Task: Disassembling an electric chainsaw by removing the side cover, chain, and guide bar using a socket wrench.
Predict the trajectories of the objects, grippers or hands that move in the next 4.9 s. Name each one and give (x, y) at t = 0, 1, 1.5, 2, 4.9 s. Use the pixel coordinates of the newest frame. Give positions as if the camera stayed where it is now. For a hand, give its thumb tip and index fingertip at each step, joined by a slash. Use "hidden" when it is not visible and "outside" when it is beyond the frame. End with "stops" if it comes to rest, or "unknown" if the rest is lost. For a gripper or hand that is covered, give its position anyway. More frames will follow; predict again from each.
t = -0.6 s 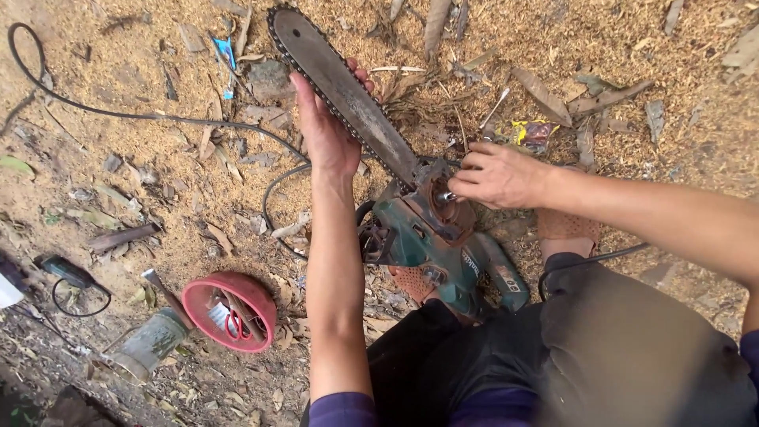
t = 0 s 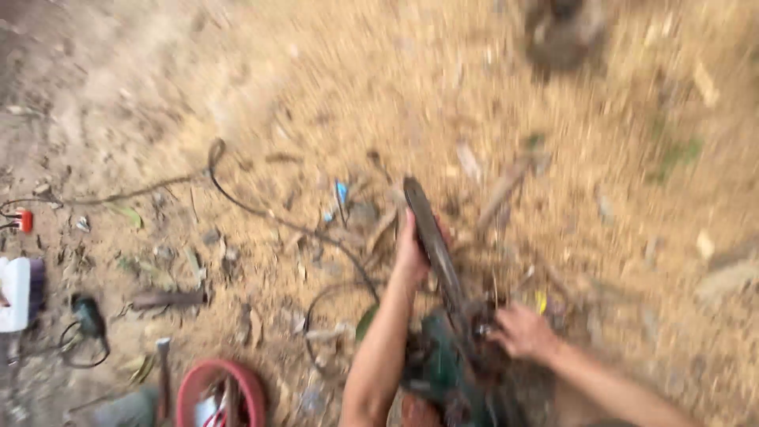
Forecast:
green electric chainsaw: (463, 344) (441, 235) (433, 186) (421, 215) (461, 224)
left hand: (405, 206)/(437, 215) (408, 190)/(440, 204) (412, 143)/(443, 161) (381, 157)/(412, 166) (423, 151)/(445, 163)

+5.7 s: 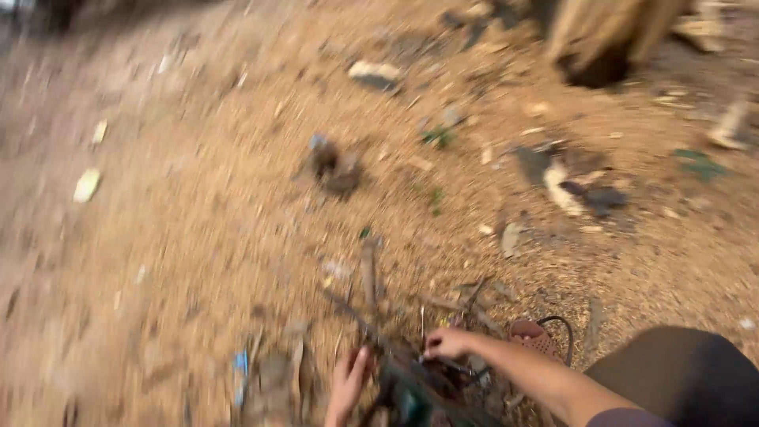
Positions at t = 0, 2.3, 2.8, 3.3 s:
green electric chainsaw: (415, 382) hidden (393, 351) (442, 378)

